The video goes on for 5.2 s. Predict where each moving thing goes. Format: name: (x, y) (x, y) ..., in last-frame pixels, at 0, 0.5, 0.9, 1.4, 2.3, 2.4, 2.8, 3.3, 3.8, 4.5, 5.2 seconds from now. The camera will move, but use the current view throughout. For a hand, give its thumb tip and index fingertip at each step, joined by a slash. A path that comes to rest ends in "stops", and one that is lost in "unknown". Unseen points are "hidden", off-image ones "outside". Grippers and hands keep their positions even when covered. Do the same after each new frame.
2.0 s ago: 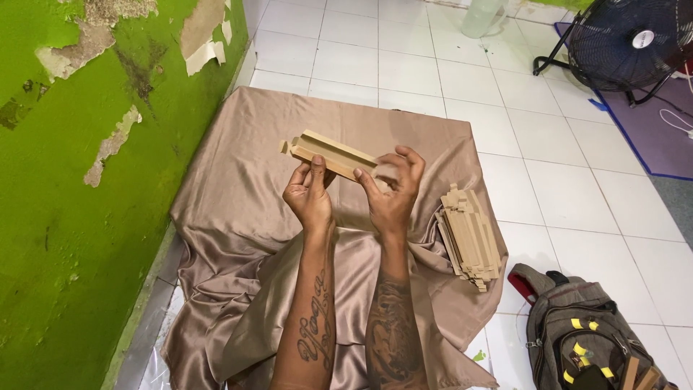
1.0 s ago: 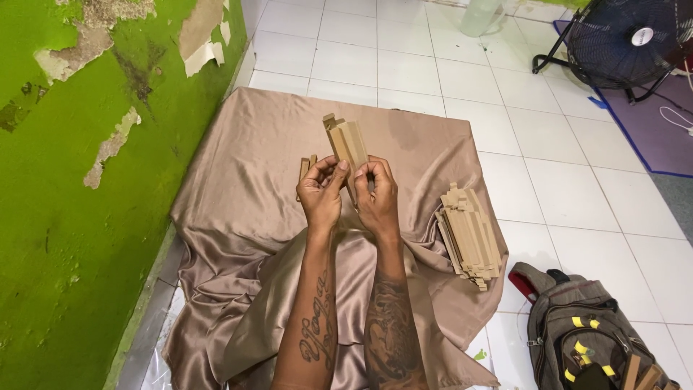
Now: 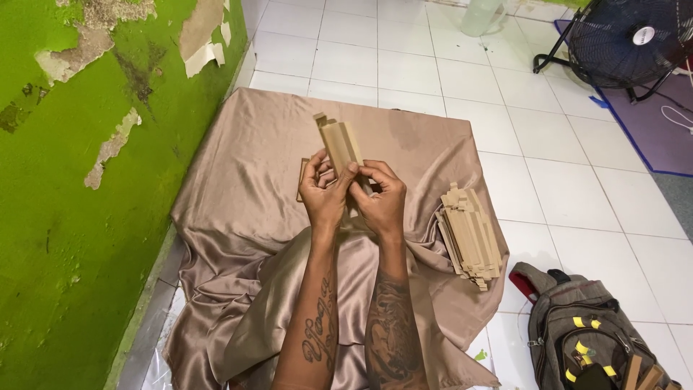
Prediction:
tan cardboard box blank: (345, 163) (350, 166) (354, 171) (370, 190) (379, 203) (378, 202) (379, 204) (377, 207) (376, 208) (382, 205) (342, 151)
left hand: (361, 163)/(327, 150) (345, 171)/(349, 165) (346, 170)/(352, 172) (370, 181)/(371, 186) (383, 186)/(377, 202) (384, 186)/(376, 201) (379, 189)/(381, 193) (376, 183)/(371, 193) (380, 187)/(377, 194) (384, 196)/(380, 207) (357, 166)/(353, 174)
right hand: (350, 176)/(352, 169) (367, 170)/(372, 167) (371, 174)/(373, 164) (371, 177)/(394, 144) (395, 168)/(394, 164) (394, 167)/(394, 164) (383, 171)/(392, 162) (382, 174)/(380, 172) (393, 164)/(387, 173) (391, 161)/(395, 176) (373, 169)/(371, 170)

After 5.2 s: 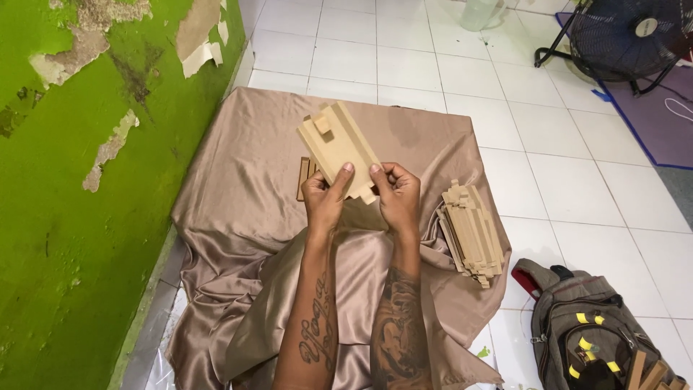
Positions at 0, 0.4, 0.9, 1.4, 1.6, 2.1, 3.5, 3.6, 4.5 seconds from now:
tan cardboard box blank: (340, 149) (330, 151) (329, 153) (341, 161) (341, 167) (345, 162) (364, 170) (364, 168) (363, 175)
left hand: (355, 164)/(351, 173) (350, 162)/(341, 162) (353, 161)/(341, 159) (370, 175)/(359, 168) (367, 171)/(355, 163) (336, 160)/(319, 151) (314, 161)/(317, 161) (315, 162)/(313, 160) (321, 158)/(319, 157)
right hand: (372, 167)/(369, 168) (374, 178)/(383, 152) (366, 181)/(373, 152) (373, 172)/(380, 179) (371, 169)/(371, 179) (365, 176)/(394, 150) (399, 162)/(406, 161) (402, 163)/(407, 160) (407, 169)/(403, 174)

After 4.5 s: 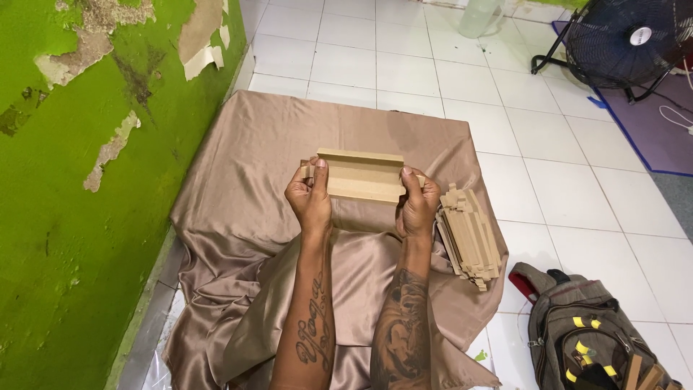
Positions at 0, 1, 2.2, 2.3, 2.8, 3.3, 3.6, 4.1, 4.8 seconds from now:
tan cardboard box blank: (362, 177) (374, 168) (371, 175) (369, 178) (365, 177) (363, 163) (380, 162) (368, 189) (356, 183)
left hand: (321, 160)/(319, 158) (317, 161)/(326, 150) (333, 179)/(315, 152) (337, 179)/(320, 150) (327, 164)/(329, 161) (342, 159)/(337, 160) (358, 177)/(354, 173) (370, 183)/(367, 184) (364, 175)/(362, 176)
right hand: (406, 171)/(402, 176) (431, 164)/(419, 160) (408, 180)/(422, 158) (399, 176)/(413, 155) (410, 171)/(421, 164) (377, 166)/(379, 165) (405, 163)/(403, 167) (377, 173)/(383, 171) (364, 183)/(369, 178)

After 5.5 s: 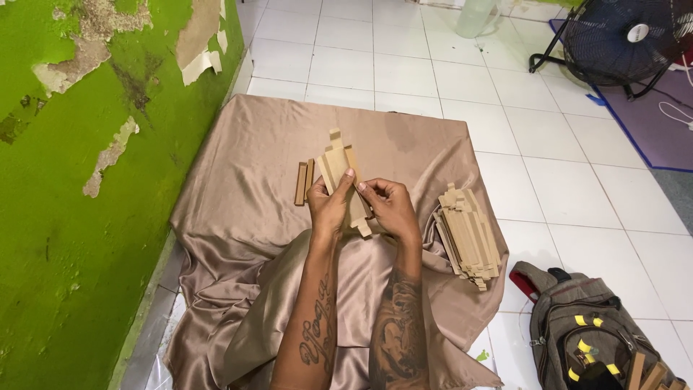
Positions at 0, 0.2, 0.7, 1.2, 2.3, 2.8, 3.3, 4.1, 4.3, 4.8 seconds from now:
left hand: (355, 168)/(351, 171) (336, 164)/(333, 167) (331, 160)/(325, 162) (331, 168)/(322, 163) (346, 182)/(344, 172) (338, 173)/(329, 166) (337, 173)/(332, 166) (340, 168)/(331, 165) (349, 179)/(340, 166) (341, 177)/(338, 167)
right hand: (356, 186)/(354, 188) (353, 192)/(357, 177) (369, 188)/(362, 173) (373, 190)/(353, 176) (360, 193)/(357, 184) (367, 189)/(364, 177) (366, 193)/(360, 178) (374, 182)/(371, 173) (370, 185)/(366, 175) (364, 192)/(360, 181)

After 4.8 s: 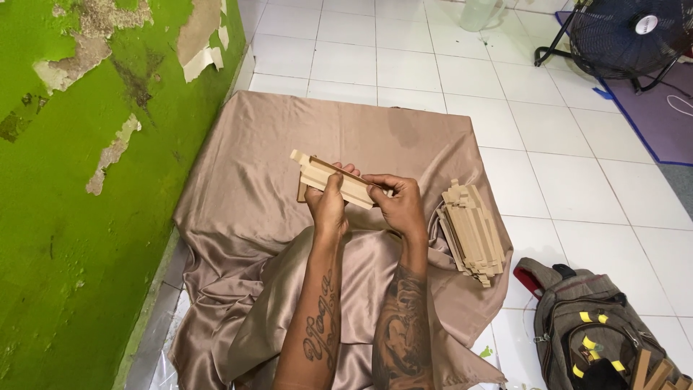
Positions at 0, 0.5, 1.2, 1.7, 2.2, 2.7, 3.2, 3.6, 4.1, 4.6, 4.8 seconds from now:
tan cardboard box blank: (339, 182) (333, 183) (344, 181) (344, 182) (342, 185) (343, 185) (343, 185) (346, 184) (355, 184) (365, 203) (376, 206)
left hand: (342, 174)/(340, 164) (324, 168)/(331, 164) (341, 162)/(341, 160) (338, 165)/(335, 158) (316, 172)/(324, 166) (305, 168)/(321, 163) (322, 168)/(325, 161) (323, 170)/(321, 163) (331, 175)/(327, 171) (333, 173)/(339, 173) (362, 206)/(364, 200)
right hand: (366, 189)/(361, 177) (369, 188)/(357, 173) (370, 185)/(363, 169) (369, 183)/(364, 173) (371, 186)/(367, 174) (367, 186)/(364, 173) (366, 179)/(366, 173) (377, 180)/(375, 171) (384, 182)/(381, 173) (396, 188)/(392, 181) (399, 184)/(396, 170)

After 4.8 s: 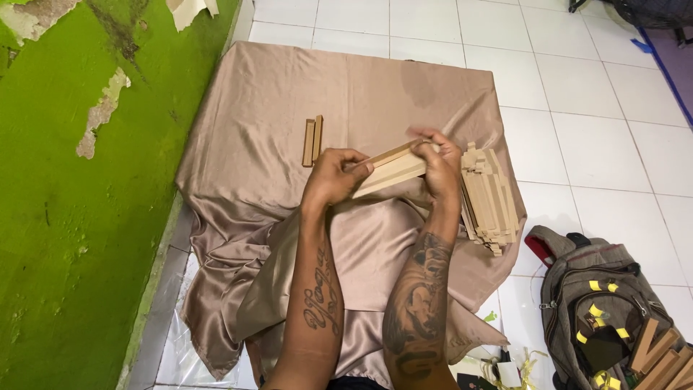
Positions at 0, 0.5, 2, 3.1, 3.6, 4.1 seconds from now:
tan cardboard box blank: (388, 170) (371, 131) (368, 143) (371, 147) (371, 148) (367, 158)
left hand: (373, 169)/(375, 163) (366, 148)/(366, 148) (370, 146)/(374, 150) (365, 140)/(371, 150) (367, 145)/(371, 156) (358, 147)/(359, 144)
right hand: (414, 146)/(412, 130) (379, 139)/(380, 136) (376, 146)/(387, 129) (377, 141)/(376, 139) (376, 146)/(377, 146) (367, 154)/(369, 147)

